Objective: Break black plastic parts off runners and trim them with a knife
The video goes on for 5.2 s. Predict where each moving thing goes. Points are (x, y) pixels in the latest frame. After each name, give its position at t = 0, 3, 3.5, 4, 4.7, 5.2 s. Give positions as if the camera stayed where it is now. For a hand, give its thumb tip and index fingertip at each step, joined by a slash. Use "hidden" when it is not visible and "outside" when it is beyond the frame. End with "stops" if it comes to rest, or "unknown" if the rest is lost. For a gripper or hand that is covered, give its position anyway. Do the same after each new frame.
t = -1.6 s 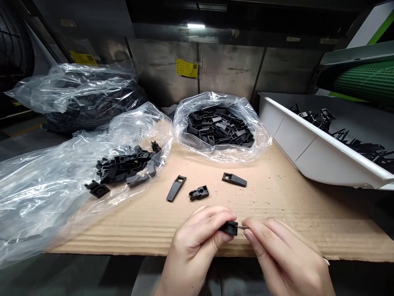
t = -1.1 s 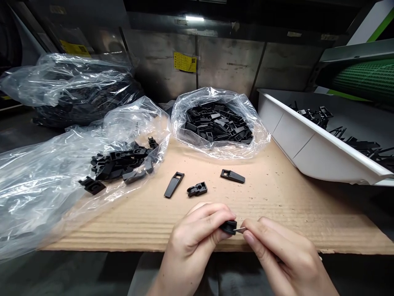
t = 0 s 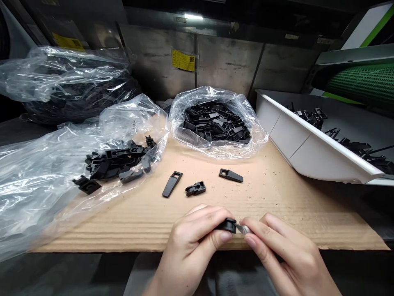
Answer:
small metal trimming knife: (244, 229) (242, 232) (248, 231) (266, 247) (261, 232) (237, 228)
short black plastic clip: (195, 189) (227, 225) (228, 230) (227, 220) (221, 217) (224, 228)
left hand: (231, 232)/(240, 231) (226, 227)/(235, 220) (233, 237)/(244, 233) (226, 230)/(237, 215) (224, 223)/(225, 203) (223, 230)/(239, 224)
right hand: (253, 239)/(240, 233) (246, 238)/(236, 239) (253, 230)/(249, 254) (255, 231)/(245, 246) (256, 238)/(247, 224) (241, 237)/(233, 244)

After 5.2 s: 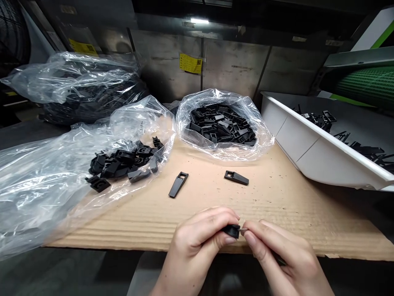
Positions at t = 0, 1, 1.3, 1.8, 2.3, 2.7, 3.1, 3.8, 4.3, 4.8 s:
small metal trimming knife: (244, 230) (266, 268) (251, 240) (246, 236) (269, 240) (250, 237) (249, 239) (264, 248) hidden hidden
short black plastic clip: (231, 230) (234, 236) (229, 228) (231, 233) (230, 233) (238, 242) (239, 244) (236, 243) (233, 224) (234, 234)
left hand: (230, 232)/(248, 226) (229, 238)/(250, 238) (231, 233)/(242, 226) (236, 238)/(243, 240) (229, 237)/(242, 235) (224, 240)/(243, 241) (227, 241)/(244, 239) (230, 248)/(245, 236) (241, 231)/(242, 208) (244, 245)/(247, 234)
right hand: (248, 240)/(240, 246) (261, 277)/(248, 279) (255, 256)/(241, 230) (251, 243)/(241, 245) (268, 251)/(252, 229) (259, 243)/(253, 255) (256, 243)/(262, 270) (246, 255)/(244, 236) unknown

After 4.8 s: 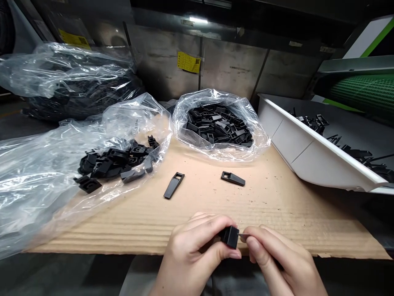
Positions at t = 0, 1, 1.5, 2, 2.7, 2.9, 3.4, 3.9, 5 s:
small metal trimming knife: hidden hidden hidden hidden (250, 227) (244, 230) (244, 231) (248, 210) hidden
short black plastic clip: (230, 237) (215, 226) hidden hidden hidden hidden hidden hidden hidden
long tapered black plastic lever: (174, 185) (174, 185) (174, 185) (229, 219) (227, 227) (229, 228) (230, 227) (232, 228) (247, 218)
left hand: (240, 248)/(243, 237) (216, 233)/(225, 215) (173, 182)/(170, 180) (229, 230)/(232, 211) (223, 230)/(234, 225) (223, 233)/(235, 227) (223, 234)/(234, 226) (223, 237)/(235, 226) (239, 208)/(239, 247)

